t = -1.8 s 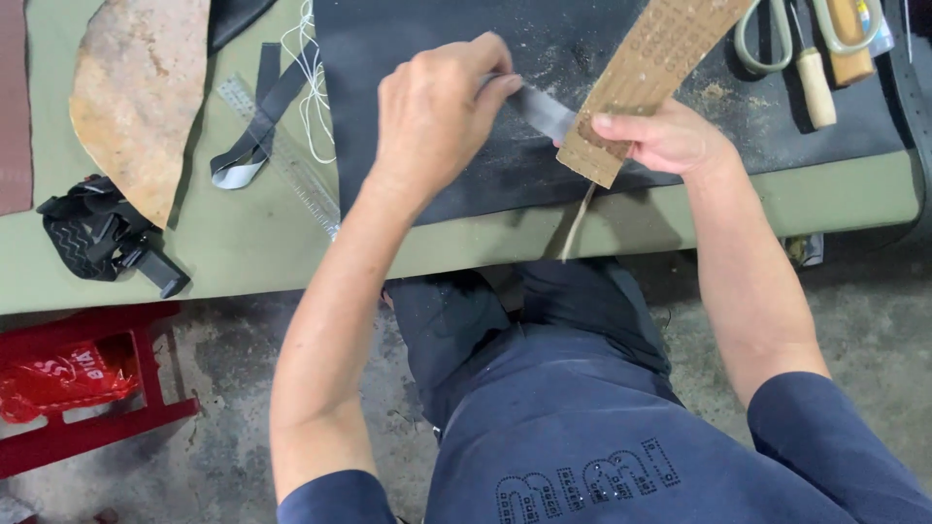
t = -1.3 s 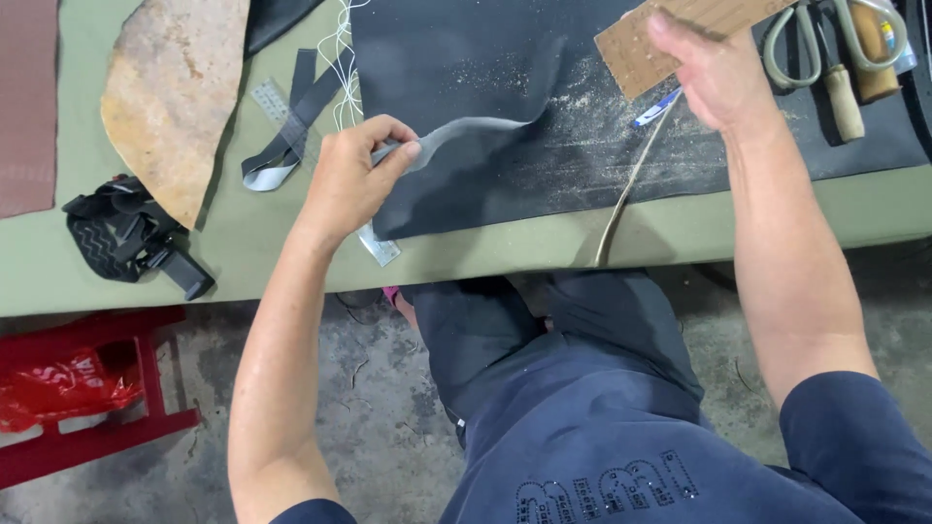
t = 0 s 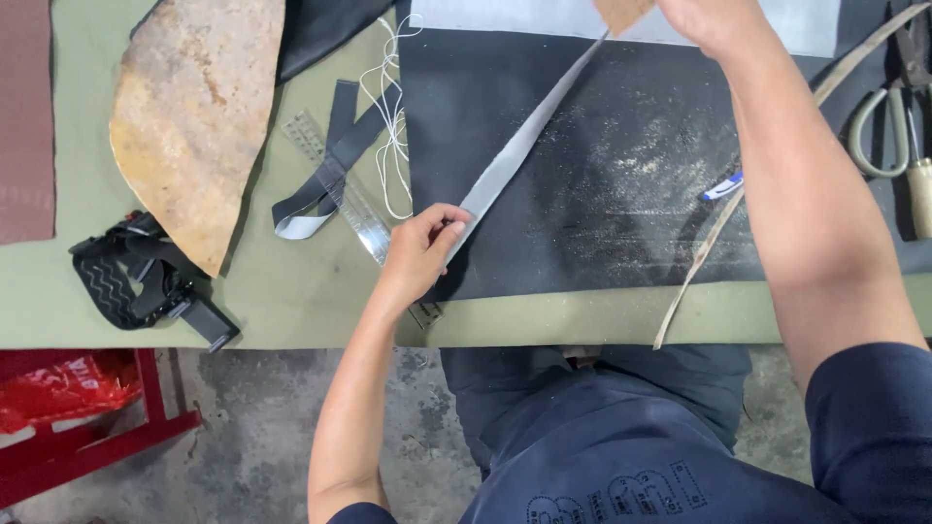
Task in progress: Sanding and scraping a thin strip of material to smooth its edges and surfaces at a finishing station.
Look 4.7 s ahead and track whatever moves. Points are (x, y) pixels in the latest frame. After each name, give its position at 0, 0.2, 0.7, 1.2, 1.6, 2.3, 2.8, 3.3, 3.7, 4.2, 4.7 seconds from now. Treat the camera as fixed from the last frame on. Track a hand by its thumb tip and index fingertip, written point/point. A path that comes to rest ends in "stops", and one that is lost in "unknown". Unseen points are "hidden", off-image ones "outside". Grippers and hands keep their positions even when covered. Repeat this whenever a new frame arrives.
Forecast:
brown sandpaper sheet: (626, 12) (651, 2) (782, 244) (812, 337) (817, 330) (782, 272) (783, 305) (812, 308) (800, 302) (817, 301) (753, 317)
light gray flat strip: (524, 138) (531, 119) (529, 179) stops
thin tan leather strip: (772, 153) (772, 153) (772, 153) (772, 153) (732, 211) (759, 197) (770, 211) (788, 231) (767, 223) (802, 233) (808, 226)
left hand: (456, 229)/(468, 223) (455, 226)/(461, 219) (669, 264)/(665, 256) (749, 327)/(733, 331) (668, 321)/(676, 303) (634, 316)/(645, 316) (679, 320)/(687, 302) (658, 330)/(654, 331) (644, 306)/(646, 302) (641, 300)/(640, 298) (641, 297)/(638, 298)
right hand: (642, 14)/outside (654, 8)/outside (684, 265)/(661, 290) (746, 353)/(732, 305) (753, 349)/(775, 277) (715, 276)/(706, 236) (728, 308)/(725, 270) (742, 305)/(749, 269) (731, 296)/(733, 265) (741, 295)/(742, 264) (704, 324)/(704, 286)

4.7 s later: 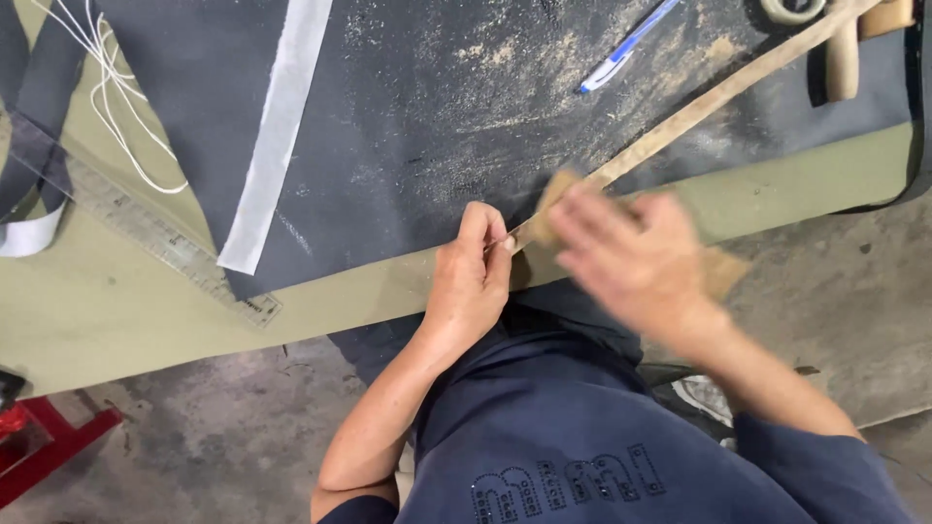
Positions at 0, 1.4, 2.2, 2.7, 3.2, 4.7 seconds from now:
brown sandpaper sheet: (633, 237) (876, 118) outside (890, 293) (594, 209) (540, 166)
thin tan leather strip: (692, 112) (706, 98) (687, 71) (676, 81) (608, 63) (531, 55)
wooden-handled flat skiving chisel: (887, 17) (887, 17) outside (870, 172) (522, 136) (482, 132)
left hand: (503, 241)/(496, 248) (509, 245)/(508, 231) (497, 241)/(507, 232) (498, 245)/(512, 235) (478, 216)/(484, 191) (499, 218)/(481, 231)
right hand: (582, 254)/(580, 207) (745, 138)/outside (874, 3)/outside (873, 271)/(861, 221) (557, 235)/(592, 171) (503, 182)/(556, 110)

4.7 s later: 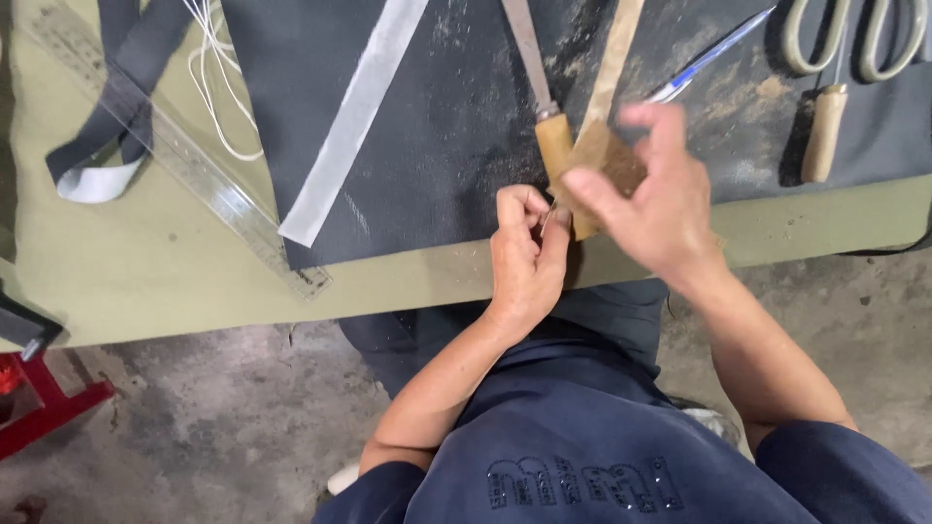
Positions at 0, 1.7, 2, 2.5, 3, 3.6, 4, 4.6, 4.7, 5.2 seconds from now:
brown sandpaper sheet: (604, 167) hidden (621, 191) (658, 140) (635, 124) (621, 163) (622, 147) (659, 163) (620, 176) (663, 111)
thin tan leather strip: (612, 65) (596, 124) (599, 84) (586, 101) (596, 86) (595, 80) (602, 78) (602, 56) (602, 62) (596, 72)

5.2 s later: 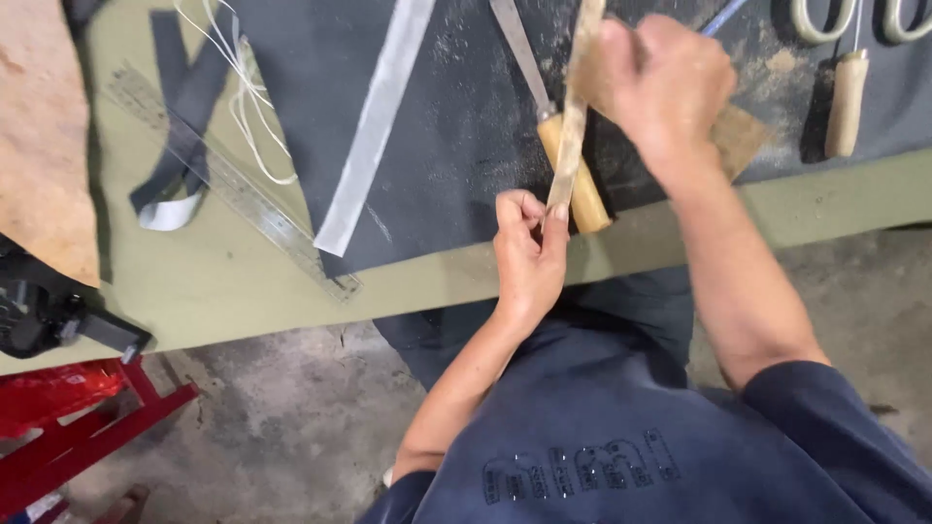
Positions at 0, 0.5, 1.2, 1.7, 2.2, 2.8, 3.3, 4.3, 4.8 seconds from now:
brown sandpaper sheet: (655, 99) (654, 129) (638, 168) (648, 104) (657, 130) (698, 82) (695, 159) (621, 155) (615, 162)
thin tan leather strip: (581, 70) (587, 63) (612, 65) (596, 58) (614, 26) (616, 46) (615, 32) (599, 53) (627, 52)
left hand: (558, 208)/(536, 221) (557, 204)/(539, 203) (554, 211)/(555, 242) (551, 213)/(555, 243) (552, 212)/(559, 241) (546, 213)/(560, 233) (532, 209)/(529, 169) (555, 204)/(543, 235) (565, 208)/(553, 234)
right hand: (608, 39)/(642, 91) (600, 76)/(647, 115) (570, 118)/(620, 157) (572, 70)/(616, 106) (584, 72)/(624, 118) (633, 19)/(663, 62) (690, 74)/(673, 130) (553, 114)/(600, 148) (573, 112)/(606, 145)

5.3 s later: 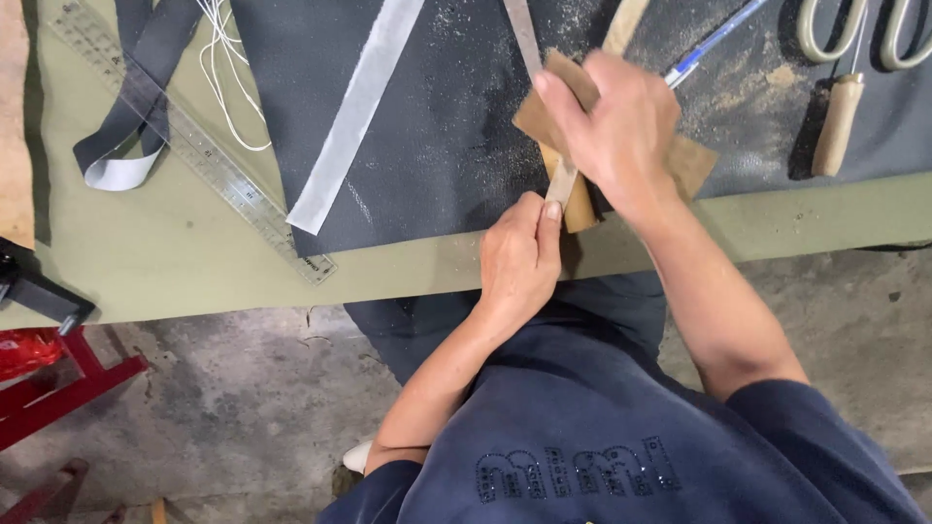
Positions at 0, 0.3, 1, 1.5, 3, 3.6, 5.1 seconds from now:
brown sandpaper sheet: (604, 125) (614, 167) (612, 154) (650, 101) (641, 133) (641, 215) (606, 160)
thin tan leather strip: (613, 47) (614, 53) (615, 63) (591, 144) (662, 45) (639, 56) (626, 23)
left hand: (549, 212)/(539, 238) (548, 209)/(538, 235) (552, 210)/(542, 235) (558, 214)/(545, 240) (558, 213)/(547, 237) (561, 203)/(563, 228) (557, 200)/(553, 223)
right hand: (548, 80)/(606, 121) (554, 121)/(590, 159) (555, 111)/(611, 143) (591, 45)/(629, 92) (577, 74)/(629, 123) (628, 134)/(612, 185) (573, 119)/(608, 150)

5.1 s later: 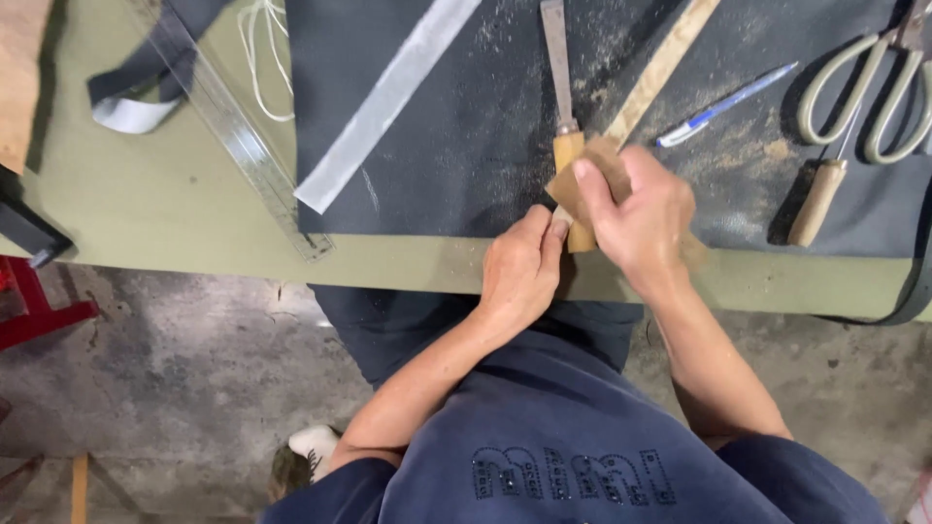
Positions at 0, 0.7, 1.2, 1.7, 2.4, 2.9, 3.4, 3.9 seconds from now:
brown sandpaper sheet: (612, 196) (650, 130) (654, 144) (615, 182) (649, 197) (644, 190) (622, 166) (625, 200)
thin tan leather strip: (655, 79) (632, 73) (674, 79) (653, 98) (663, 95) (635, 101) (626, 90) (616, 83)
right hand: (589, 153)/(615, 188) (615, 70)/(629, 112) (615, 85)/(641, 131) (569, 119)/(609, 153) (655, 122)/(646, 175) (598, 147)/(638, 181) (574, 110)/(624, 153) (580, 150)/(614, 186)

